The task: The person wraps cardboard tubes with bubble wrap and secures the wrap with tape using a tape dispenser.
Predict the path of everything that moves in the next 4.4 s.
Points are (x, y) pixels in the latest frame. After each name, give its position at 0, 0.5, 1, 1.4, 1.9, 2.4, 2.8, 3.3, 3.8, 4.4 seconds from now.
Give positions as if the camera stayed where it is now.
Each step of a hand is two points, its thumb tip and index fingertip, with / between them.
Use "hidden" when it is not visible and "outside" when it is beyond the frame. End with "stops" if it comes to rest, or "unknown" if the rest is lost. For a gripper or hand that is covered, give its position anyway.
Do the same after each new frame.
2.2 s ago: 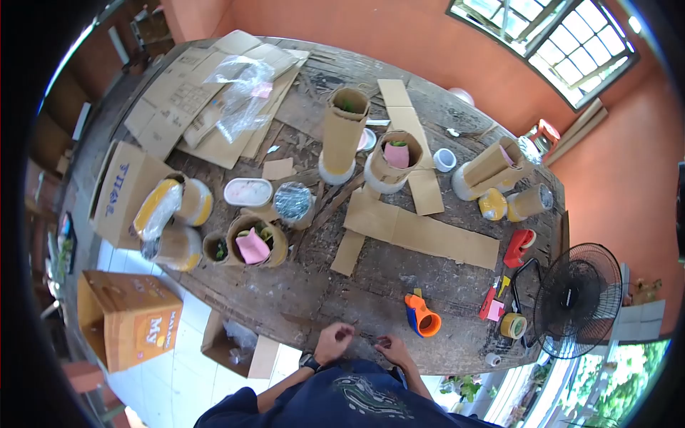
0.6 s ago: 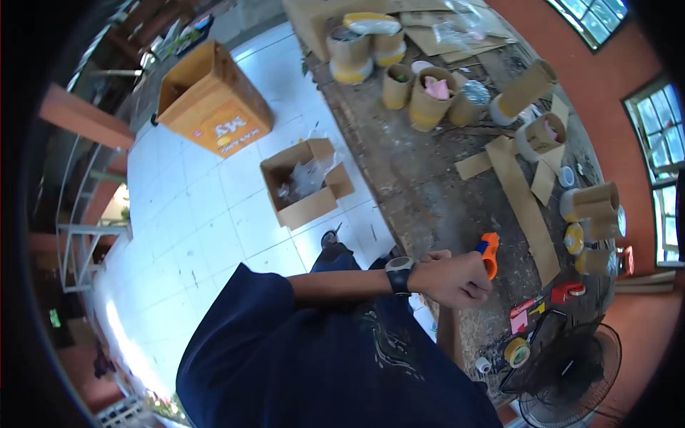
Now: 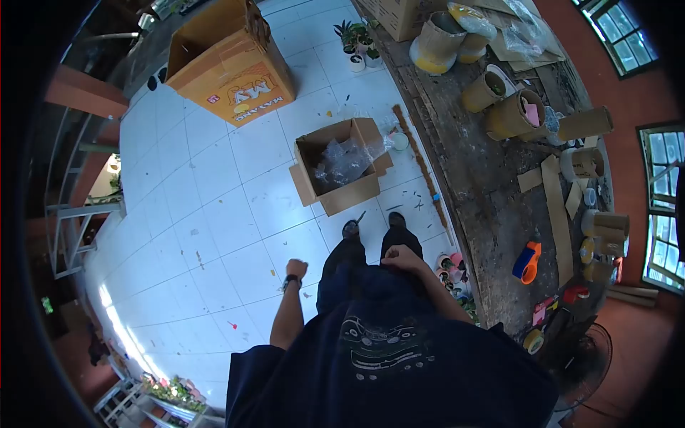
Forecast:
long bubble wrap strip: (344, 162) (344, 162) (344, 162) (343, 150) (353, 162) (390, 150) (338, 183) (301, 185) (304, 191) (336, 204)
small bubble wrap piece: hidden hidden hidden hidden hidden hidden (367, 122) (434, 155) (536, 218) (524, 232)
left hand: (306, 264)/(302, 267) (314, 324)/(315, 326) (327, 315)/(329, 320) (327, 273)/(321, 273) (353, 155)/(343, 139) (348, 153)/(340, 141) (317, 131)/(315, 126) (303, 146)/(302, 138) (335, 166)/(333, 156) (389, 188)/(391, 177)
right hand: (382, 259)/(386, 258) (378, 161)/(380, 155) (371, 141)/(372, 143) (361, 140)/(362, 139) (375, 148)/(362, 145) (460, 130)/(441, 138) (422, 229)/(407, 210) (455, 159)/(450, 160) (572, 203)/(580, 222) (425, 174)/(424, 156)

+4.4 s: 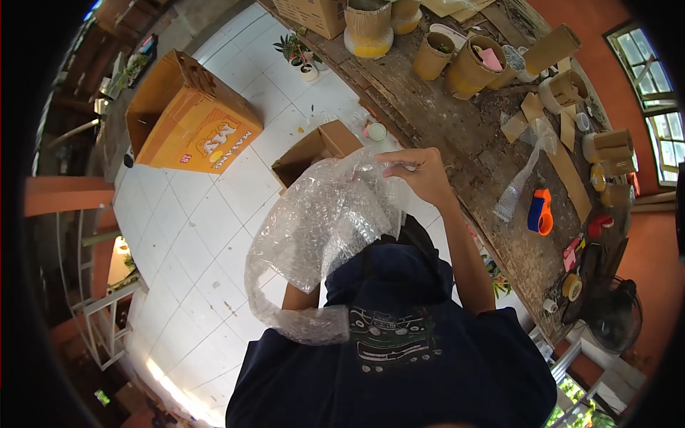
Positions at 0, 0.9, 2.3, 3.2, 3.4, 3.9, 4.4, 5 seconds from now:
long bubble wrap strip: (321, 225) (378, 170) (347, 181) (458, 128) (513, 167) (565, 174) (612, 214) (556, 125)
wide bubble wrap strip: hidden (343, 147) (284, 136) (305, 163) (328, 152) (384, 180) (473, 162) (491, 114)
left hand: (355, 200)/(352, 188) (289, 139)/(286, 125) (247, 150)/(239, 141) (174, 189)/(173, 185) (170, 208)/(169, 204) (230, 187)/(233, 180) (375, 203)/(381, 195) (521, 181)/(517, 162)
right hand: (389, 170)/(379, 153) (485, 152)/(473, 135) (428, 190)/(438, 160) (560, 167)/(552, 158) (584, 195)/(580, 185) (617, 184)/(615, 178) (643, 241)/(646, 236) (579, 146)/(581, 145)

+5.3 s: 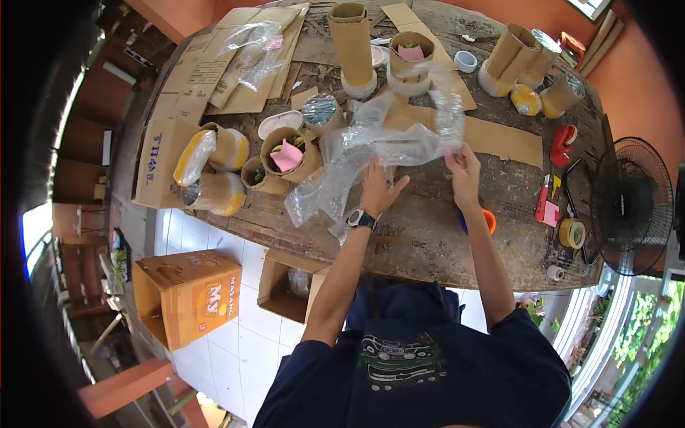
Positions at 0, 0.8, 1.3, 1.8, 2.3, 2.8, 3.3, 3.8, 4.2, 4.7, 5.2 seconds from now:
short cardboard tube with yellow tape: (262, 177) (262, 177) (262, 177) (262, 177) (262, 177) (262, 177) (255, 188) (268, 228) (322, 207) (346, 215) (353, 212)
long bubble wrap strip: (441, 123) (458, 179) (368, 215) (405, 230) (390, 197) (449, 255) (382, 238) (354, 273) (337, 267) (348, 267) (342, 255)
wide bubble wrap strip: (337, 171) (343, 136) (308, 185) stops
left hand: (404, 178)/(386, 155) (377, 153)/(369, 133) (371, 214)/(374, 192) (303, 223)/(298, 204) (223, 267)/(220, 260) (273, 203)/(241, 195) (265, 186)/(254, 187) (257, 241)/(270, 224) (298, 229)/(325, 209) (271, 253)/(343, 211) (275, 242)/(346, 209)
right hand: (447, 151)/(447, 144) (549, 192)/(545, 184) (375, 223)/(377, 191) (508, 204)/(492, 188) (578, 232)/(581, 220) (603, 222)/(604, 210) (466, 229)/(469, 226) (378, 289)/(402, 262) (358, 274)/(366, 232) (383, 253)/(394, 225) (408, 256)/(419, 239)

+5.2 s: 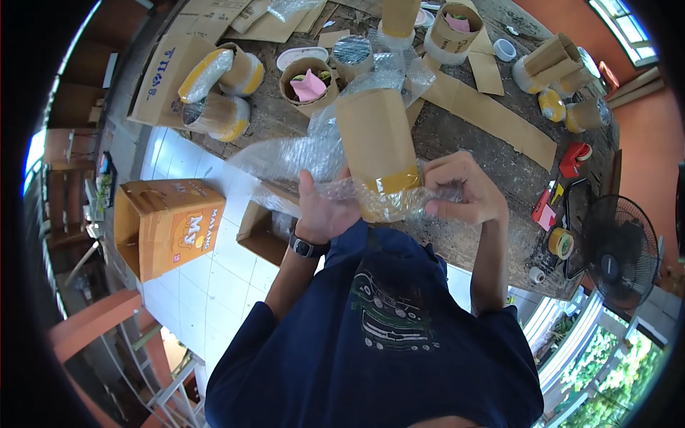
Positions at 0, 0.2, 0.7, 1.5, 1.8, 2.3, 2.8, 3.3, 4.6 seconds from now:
short cardboard tube with yellow tape: (379, 153) (381, 158) (371, 163) (376, 159) (377, 158) (390, 160) (373, 152) (357, 158) (306, 142)
long bubble wrap strip: (359, 196) (369, 208) (380, 208) (391, 203) (394, 200) (400, 204) (386, 185) (400, 186) (376, 208)
left hand: (286, 168)/(369, 150) (293, 164)/(372, 146) (352, 233)/(366, 152) (361, 211)/(369, 153) (365, 207)/(374, 155) (364, 217)/(385, 168) (353, 211)/(368, 163) (377, 227)/(376, 168) (334, 175)/(326, 147)
right hand: (432, 210)/(444, 197) (442, 211)/(455, 192) (429, 200)/(444, 188) (436, 200)/(446, 196) (436, 201)/(446, 199) (419, 186)/(419, 178) (399, 196)/(401, 160) (381, 187)/(384, 171) (432, 243)/(427, 168)

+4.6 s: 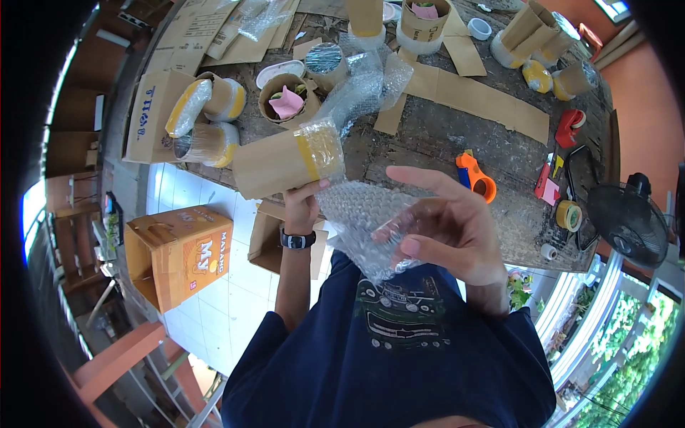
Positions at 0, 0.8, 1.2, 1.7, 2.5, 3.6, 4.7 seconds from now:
short cardboard tube with yellow tape: (288, 159) (316, 168) (332, 173) (309, 172) (258, 175) (298, 171) (324, 178)
long bubble wrap strip: (362, 214) (443, 133) (442, 130) (392, 150) (315, 169) (331, 194) (358, 190)
left hand: (322, 186)/(310, 160) (314, 205)/(336, 168) (312, 206)/(339, 170) (300, 200)/(327, 165) (252, 228)/(273, 152) (290, 238)/(309, 170) (331, 226)/(338, 179)
right hand: (409, 246)/(394, 171) (571, 211)/(542, 79) (629, 109)/(599, 39) (493, 112)/(482, 95) (450, 152)/(457, 140) (352, 213)/(338, 128) (370, 185)/(363, 171)

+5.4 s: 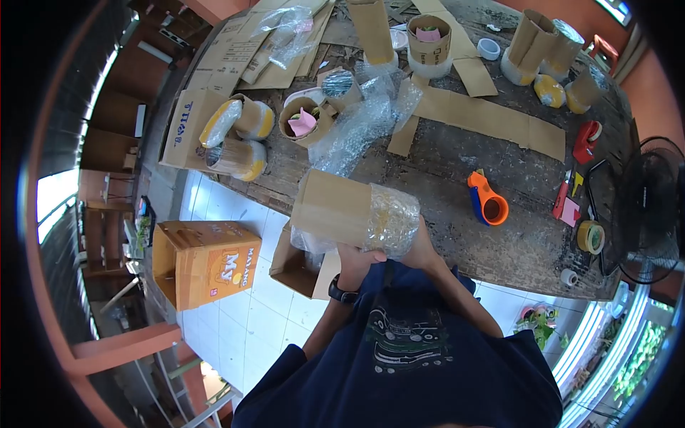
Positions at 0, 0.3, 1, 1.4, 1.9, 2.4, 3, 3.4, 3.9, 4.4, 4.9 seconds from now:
short cardboard tube with yellow tape: (355, 213) (375, 200) (349, 169) (359, 178) (347, 162) (336, 147) (350, 155) hidden hidden hidden (357, 175)
long bubble wrap strip: (393, 221) (412, 211) (390, 222) (446, 233) (276, 302) (317, 221) (344, 250) (316, 334) (363, 224) (374, 197) (379, 186)
left hand: (385, 256)/(367, 214) (403, 245)/(391, 208) (375, 192)/(363, 169) (367, 199)/(366, 182) (370, 193)/(373, 178) (343, 150)/(348, 141) (355, 159)/(363, 148) (371, 172)/(381, 159) unknown
right hand: (372, 243)/(376, 212) (391, 232)/(400, 196) (409, 255)/(427, 199) (517, 251)/(484, 159) (444, 174)/(379, 114) (304, 370)/(275, 356) (395, 374)/(362, 366) (443, 131)/(398, 67) unknown

